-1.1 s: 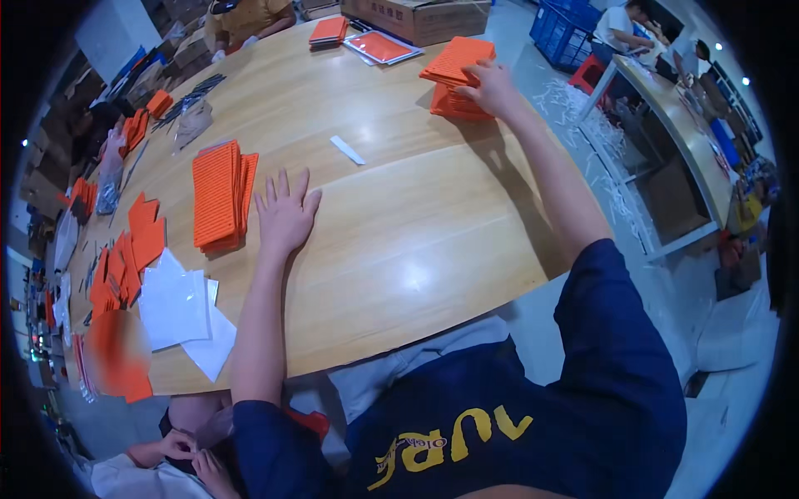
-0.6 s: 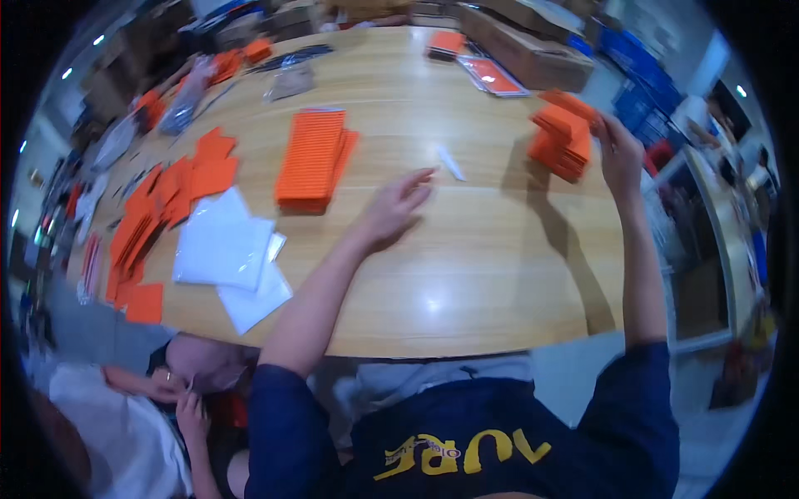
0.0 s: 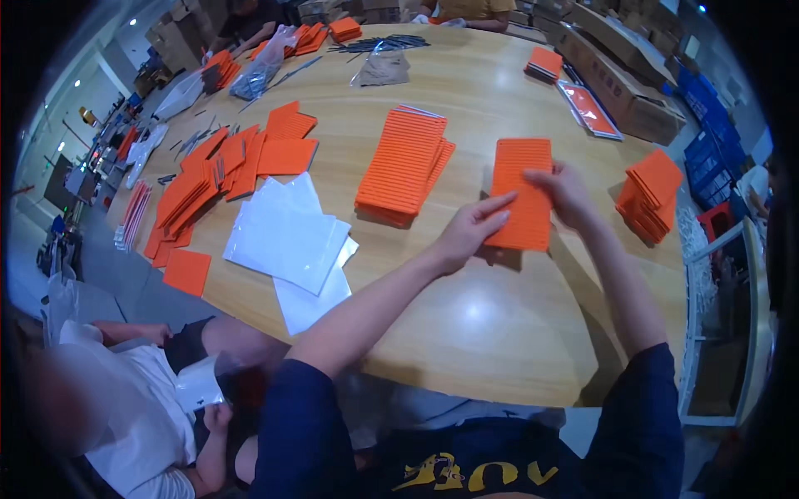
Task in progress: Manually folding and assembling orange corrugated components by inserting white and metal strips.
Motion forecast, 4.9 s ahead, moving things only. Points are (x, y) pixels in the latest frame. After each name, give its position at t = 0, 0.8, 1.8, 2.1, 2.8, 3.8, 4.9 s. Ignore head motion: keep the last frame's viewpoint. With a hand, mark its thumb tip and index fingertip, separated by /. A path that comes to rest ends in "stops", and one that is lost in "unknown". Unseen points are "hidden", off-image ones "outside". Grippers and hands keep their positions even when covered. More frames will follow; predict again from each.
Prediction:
orange ribbed rectangular panel: (521, 193) (388, 53) (464, 52) (519, 130) (503, 216) (511, 225) (520, 228)
left hand: (509, 225)/(516, 199) (514, 230)/(511, 242) (514, 231)/(527, 235) (506, 209)/(497, 179) (489, 191)/(501, 196) (507, 203)/(513, 206) (522, 211)/(516, 227)
right hand: (527, 176)/(524, 171) (390, 50)/(392, 39) (489, 59)/(473, 61) (545, 153)/(522, 151) (684, 471)/(695, 467) unknown

